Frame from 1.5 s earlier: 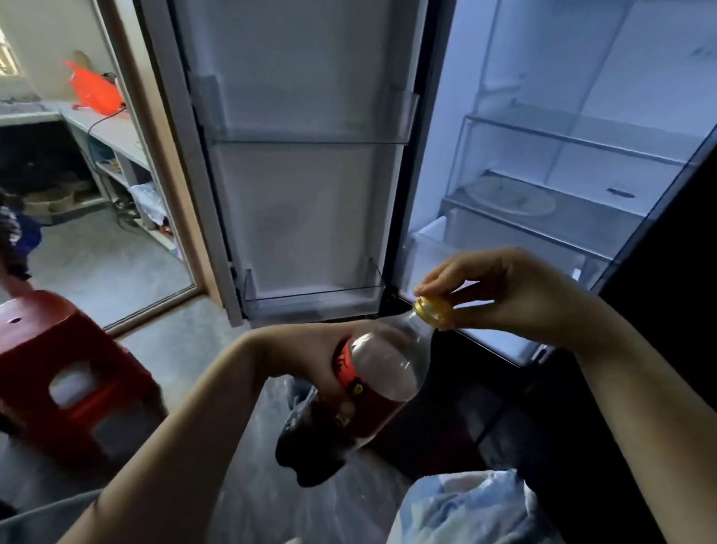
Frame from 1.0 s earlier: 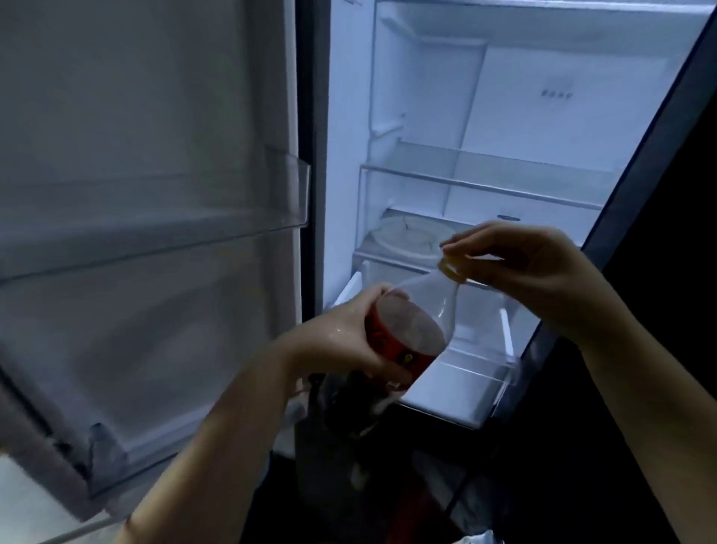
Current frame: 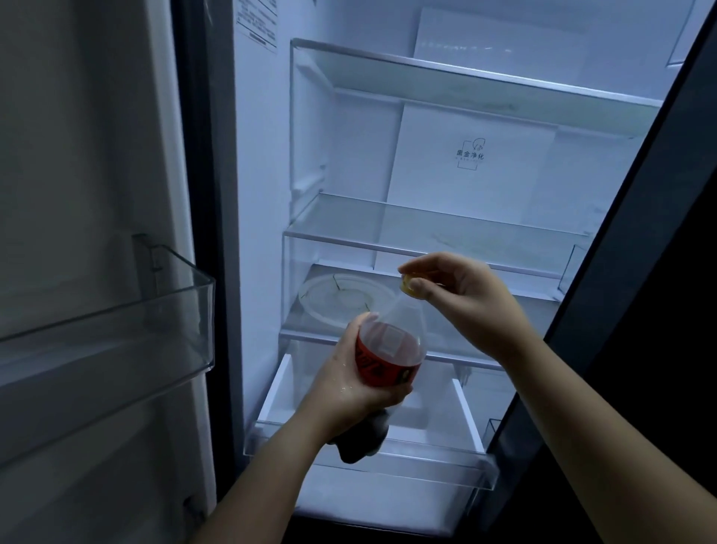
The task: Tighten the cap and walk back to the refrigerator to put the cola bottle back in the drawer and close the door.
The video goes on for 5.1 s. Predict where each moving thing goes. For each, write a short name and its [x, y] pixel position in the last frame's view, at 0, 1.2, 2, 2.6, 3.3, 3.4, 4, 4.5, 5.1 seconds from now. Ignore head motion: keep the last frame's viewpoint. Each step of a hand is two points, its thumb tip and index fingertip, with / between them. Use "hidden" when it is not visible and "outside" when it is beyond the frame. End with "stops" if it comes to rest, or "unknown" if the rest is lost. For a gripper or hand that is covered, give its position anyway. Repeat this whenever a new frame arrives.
cola bottle with red label: [385, 368] [381, 370] [381, 372] [384, 377] [387, 377] [391, 379] [384, 382] [378, 382] [361, 367]
yellow bottle cap: [412, 285] [410, 290] [412, 285] [414, 292] [434, 288] [431, 289] [419, 293] [408, 297] [382, 279]
left hand: [410, 389]/[380, 310] [405, 390]/[381, 316] [408, 392]/[380, 315] [412, 399]/[385, 319] [413, 402]/[388, 319] [416, 408]/[391, 321] [407, 412]/[385, 326] [399, 413]/[379, 326] [386, 392]/[358, 315]
right hand: [409, 283]/[400, 273] [383, 281]/[409, 280] [391, 293]/[443, 290] [403, 299]/[408, 288] [398, 277]/[431, 291] [405, 287]/[428, 295] [394, 290]/[429, 298] [383, 299]/[413, 299] [437, 357]/[434, 350]

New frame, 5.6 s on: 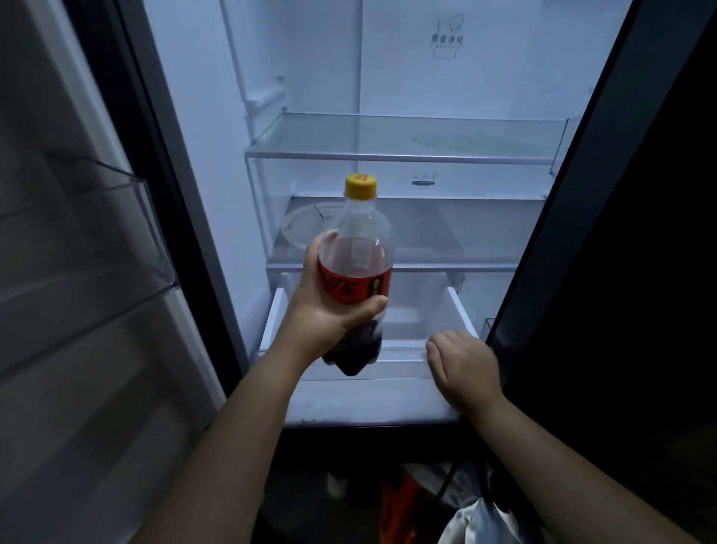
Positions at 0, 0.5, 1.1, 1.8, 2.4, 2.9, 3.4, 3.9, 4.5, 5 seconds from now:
cola bottle with red label: [355, 280] [370, 276] [375, 337] [370, 350] [355, 287] stops
yellow bottle cap: [361, 186] [437, 225] [426, 328] [417, 346] [424, 345] hidden hidden hidden hidden hidden
clear plastic fridge drawer: [370, 348] [377, 348] [379, 343] [373, 343] [372, 349] [374, 354] [373, 349] [372, 322] [370, 304] [379, 314]
left hand: [381, 304]/[340, 234] [387, 300]/[385, 230] [378, 355]/[387, 304] [368, 361]/[379, 321] [394, 301]/[389, 287] [360, 376]/[352, 334] [366, 376]/[343, 339] [365, 332]/[344, 288] [358, 318]/[340, 291] [350, 339]/[343, 312]
right hand: [433, 338]/[442, 357] [436, 337]/[443, 355] [439, 339]/[443, 349] [439, 341]/[442, 352] [437, 342]/[440, 353] [437, 358]/[432, 344] [417, 377]/[437, 337] [409, 338]/[427, 295] [424, 345]/[422, 283] [407, 330]/[412, 296]

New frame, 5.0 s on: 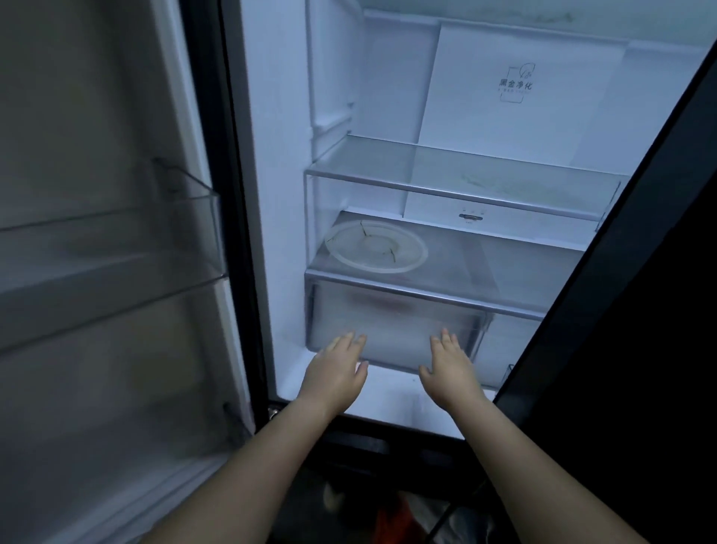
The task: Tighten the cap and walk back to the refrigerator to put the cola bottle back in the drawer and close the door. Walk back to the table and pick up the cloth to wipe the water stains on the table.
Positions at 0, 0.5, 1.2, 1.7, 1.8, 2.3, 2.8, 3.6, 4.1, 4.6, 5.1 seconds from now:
dark refrigerator door: [112, 280] [0, 310] [66, 309] [15, 380] outside outside outside [386, 332] [380, 289] [391, 261] [388, 257]
left hand: [365, 356]/[364, 328] outside/[185, 525] outside outside outside outside outside outside/[451, 492] [431, 467]/[451, 408] [448, 414]/[462, 358] [444, 435]/[457, 370]
right hand: [423, 358]/[434, 326] outside/[275, 497] outside outside outside outside outside outside/[543, 518] [478, 494]/[517, 457] [473, 416]/[506, 375] [486, 434]/[509, 381]

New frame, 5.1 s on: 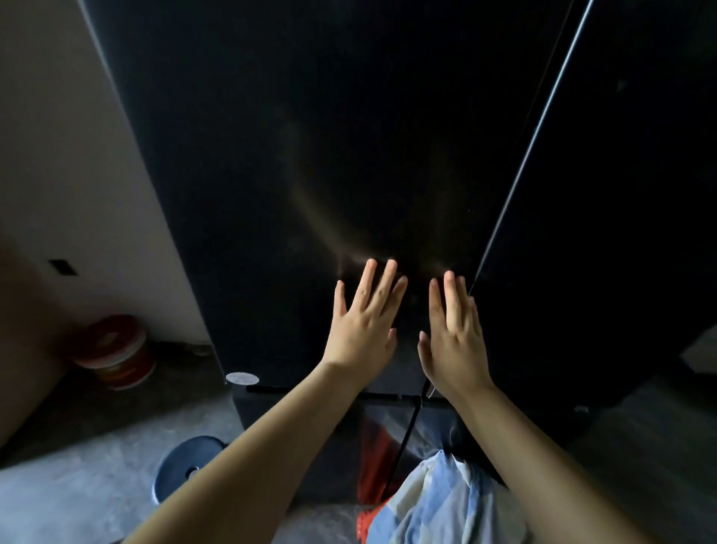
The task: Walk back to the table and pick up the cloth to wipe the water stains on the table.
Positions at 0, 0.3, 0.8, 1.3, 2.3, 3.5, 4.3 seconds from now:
dark refrigerator door: [330, 191] [361, 198] [361, 198] hidden hidden hidden hidden
left hand: [393, 332]/[398, 279] [342, 346]/[323, 305] outside unknown
right hand: [426, 328]/[440, 284] [399, 352]/[408, 305] outside unknown

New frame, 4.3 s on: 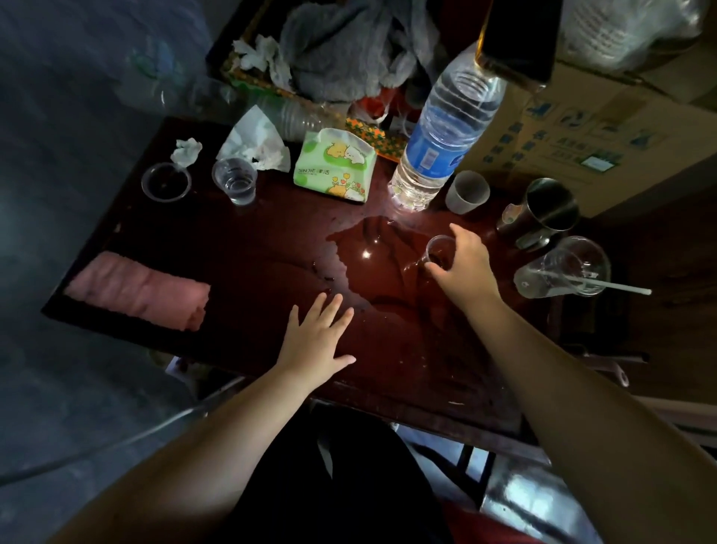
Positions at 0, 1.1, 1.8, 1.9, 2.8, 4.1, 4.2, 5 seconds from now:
small clear plastic cup: [439, 255] [540, 336] [539, 343] stops
pink cloth: [139, 292] [139, 292] [139, 292] [139, 292] [145, 292] [317, 262] [321, 257] [356, 242]
left hand: [356, 352]/[351, 302] [357, 355]/[353, 304] [354, 352]/[351, 304] [347, 351]/[347, 305] [185, 316]/[156, 282] [336, 257]/[322, 226] [340, 253]/[328, 222] [377, 245]/[373, 214]
right hand: [427, 263]/[454, 226] [520, 340]/[560, 316] [409, 358]/[427, 321] [375, 359]/[387, 320] [265, 338]/[254, 304] [428, 354]/[468, 354] stops

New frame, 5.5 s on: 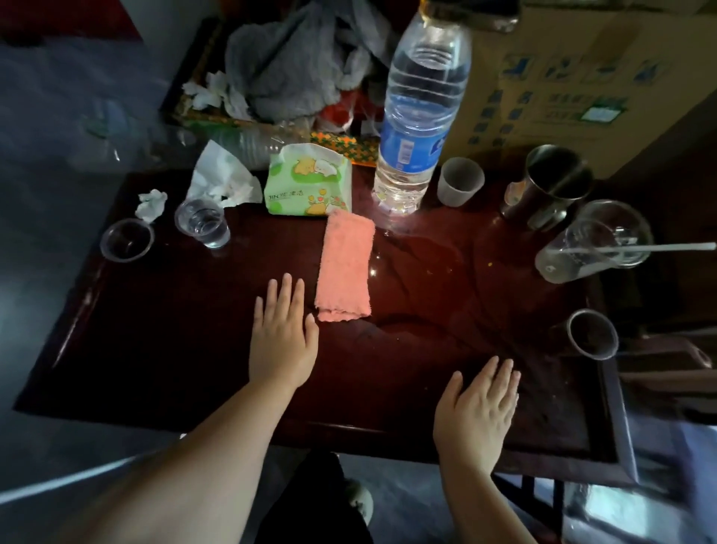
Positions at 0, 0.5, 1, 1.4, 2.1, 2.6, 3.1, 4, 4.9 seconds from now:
pink cloth: [346, 266] [342, 266] [348, 265] [348, 264] [349, 269] [359, 249] [363, 256] [431, 230] [442, 250]
right hand: [458, 374]/[501, 360] [339, 275]/[336, 259] [342, 269]/[343, 249] [344, 278]/[333, 246] [345, 278]/[351, 258] [354, 237]/[365, 225] [371, 244]/[379, 226] [447, 228]/[446, 213] [454, 255]/[444, 231]

